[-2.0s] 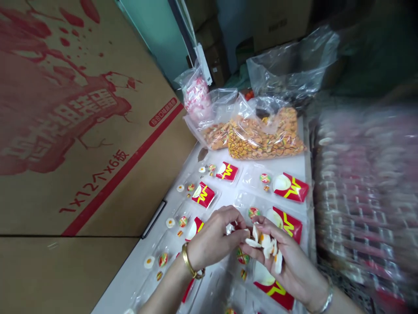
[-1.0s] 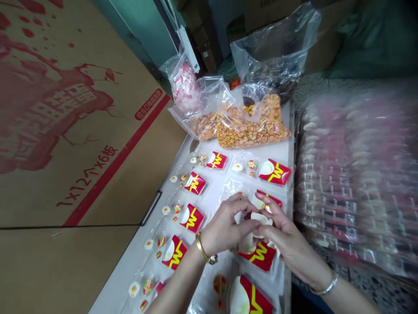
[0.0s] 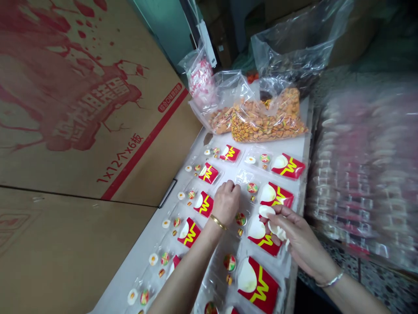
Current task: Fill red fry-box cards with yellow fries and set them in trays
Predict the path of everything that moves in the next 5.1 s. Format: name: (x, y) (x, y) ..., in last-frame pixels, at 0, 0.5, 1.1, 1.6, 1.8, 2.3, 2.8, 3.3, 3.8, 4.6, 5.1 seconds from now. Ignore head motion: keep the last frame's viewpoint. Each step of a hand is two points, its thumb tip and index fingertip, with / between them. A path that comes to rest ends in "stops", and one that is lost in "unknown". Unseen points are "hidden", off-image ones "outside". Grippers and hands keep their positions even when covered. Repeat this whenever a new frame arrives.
handful of fried-egg candies: (276, 227) (284, 215) (279, 208) (275, 220) (267, 256) (265, 279) (264, 291) outside outside outside outside
fried-egg candy: (246, 197) (241, 186) (243, 186) stops
fried-egg candy: hidden hidden hidden hidden (247, 227) (237, 221) (229, 216) (230, 220) stops
fried-egg candy: hidden hidden hidden hidden hidden hidden hidden hidden outside (207, 280) (219, 261)
left hand: (236, 193)/(240, 193) (237, 191)/(243, 187) (240, 183)/(244, 183) (249, 201)/(250, 191) (243, 228)/(241, 228) (230, 232)/(230, 229) (227, 235)/(229, 222) outside outside (204, 290)/(201, 291) (212, 268)/(212, 266)
right hand: (270, 213)/(268, 214) (275, 200)/(278, 202) (270, 198)/(271, 202) (266, 207)/(264, 210) (252, 232)/(250, 234) (258, 260)/(251, 247) (258, 279)/(249, 249) outside/(236, 300) outside outside outside

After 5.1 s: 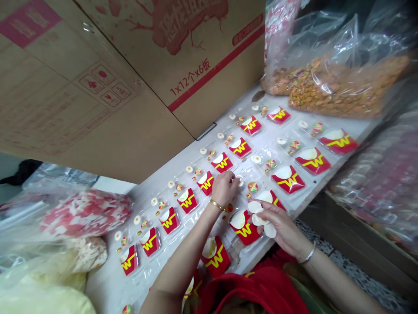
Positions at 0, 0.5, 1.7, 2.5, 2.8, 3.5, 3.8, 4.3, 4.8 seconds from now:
handful of fried-egg candies: (261, 219) (257, 229) (235, 249) (212, 277) (209, 278) (204, 274) (209, 265) (182, 285) (192, 277)
fried-egg candy: hidden hidden hidden (185, 232) (191, 230) (194, 232) (195, 231) stops
fried-egg candy: hidden hidden hidden hidden hidden hidden hidden (176, 276) (166, 266)
left hand: (237, 180)/(236, 180) (236, 191)/(241, 181) (211, 214)/(218, 205) (183, 241)/(186, 236) (186, 234)/(187, 232) (187, 242)/(191, 237) (191, 243)/(196, 238) (178, 275)/(175, 273) (167, 265)/(166, 268)
right hand: (258, 213)/(250, 202) (251, 222)/(252, 200) (227, 237)/(228, 229) (202, 269)/(204, 252) (199, 266)/(201, 253) (196, 265)/(197, 247) (202, 258)/(203, 241) (175, 284)/(180, 253) (187, 261)/(180, 262)

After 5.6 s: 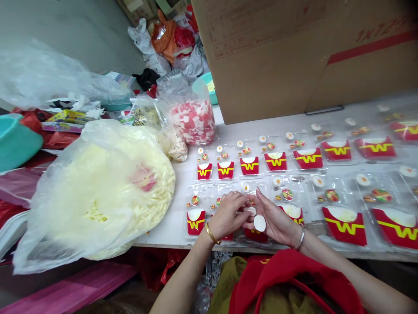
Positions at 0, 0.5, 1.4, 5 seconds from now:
fried-egg candy: (250, 212) (213, 192) stops
fried-egg candy: (259, 223) (254, 220) (214, 221) hidden
left hand: (250, 211)/(250, 209) (212, 192)/(213, 189) (225, 213)/(226, 210) unknown
right hand: (257, 191)/(246, 195) (253, 191)/(242, 197) (240, 186)/(229, 190) unknown

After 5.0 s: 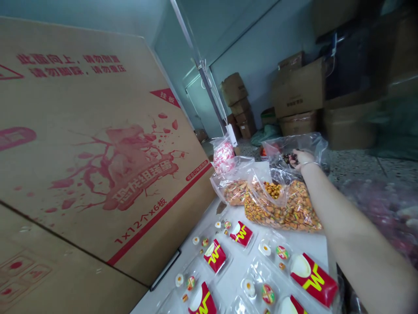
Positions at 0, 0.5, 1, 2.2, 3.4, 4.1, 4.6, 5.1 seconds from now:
handful of dark brown candies: hidden (293, 158) (243, 299) hidden hidden hidden hidden hidden

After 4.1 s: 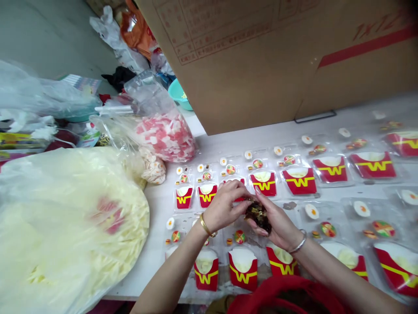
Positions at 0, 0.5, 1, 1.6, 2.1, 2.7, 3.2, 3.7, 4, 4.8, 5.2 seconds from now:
handful of dark brown candies: (258, 215) (269, 207) (279, 204) (287, 202) (304, 198) (317, 199) (321, 194) (339, 188) (343, 188) (385, 188) (392, 184)
left hand: (251, 203)/(255, 200) (243, 168)/(241, 168) (235, 155)/(234, 157) (280, 184)/(274, 189) (258, 147)/(256, 150) (303, 170)/(304, 178) (321, 172)/(316, 173) (293, 143)/(296, 143) (300, 147)/(300, 142) (321, 129)/(326, 129) (398, 166)/(403, 160)
right hand: (255, 193)/(246, 204) (264, 187)/(256, 192) (275, 190)/(265, 185) (285, 186)/(274, 177) (301, 183)/(291, 173) (312, 186)/(300, 174) (320, 181)/(309, 166) (342, 173)/(328, 163) (348, 174)/(335, 162) (391, 168)/(375, 171) (415, 164)/(379, 171)

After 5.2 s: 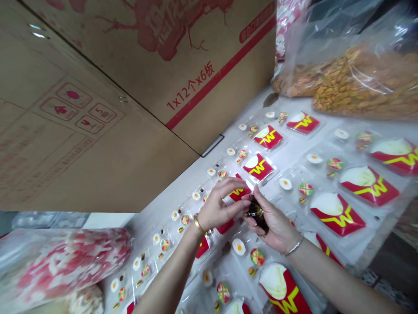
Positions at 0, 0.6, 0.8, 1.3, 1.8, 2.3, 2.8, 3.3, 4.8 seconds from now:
handful of dark brown candies: (255, 213) (286, 211) (294, 203) (299, 197) (323, 182) (324, 174) (333, 175) (342, 175) (411, 188)
left hand: (246, 199)/(249, 189) (236, 142)/(236, 146) (245, 140)/(241, 143) (296, 178)/(293, 181) (254, 117)/(254, 119) (267, 114)/(263, 113) (303, 124)/(297, 127) (278, 104)/(278, 105) outside
right hand: (257, 187)/(247, 201) (282, 189)/(270, 185) (293, 182)/(280, 175) (300, 173)/(283, 173) (321, 158)/(303, 157) (339, 146)/(304, 147) (337, 151)/(314, 147) (358, 147)/(323, 148) outside/(385, 165)

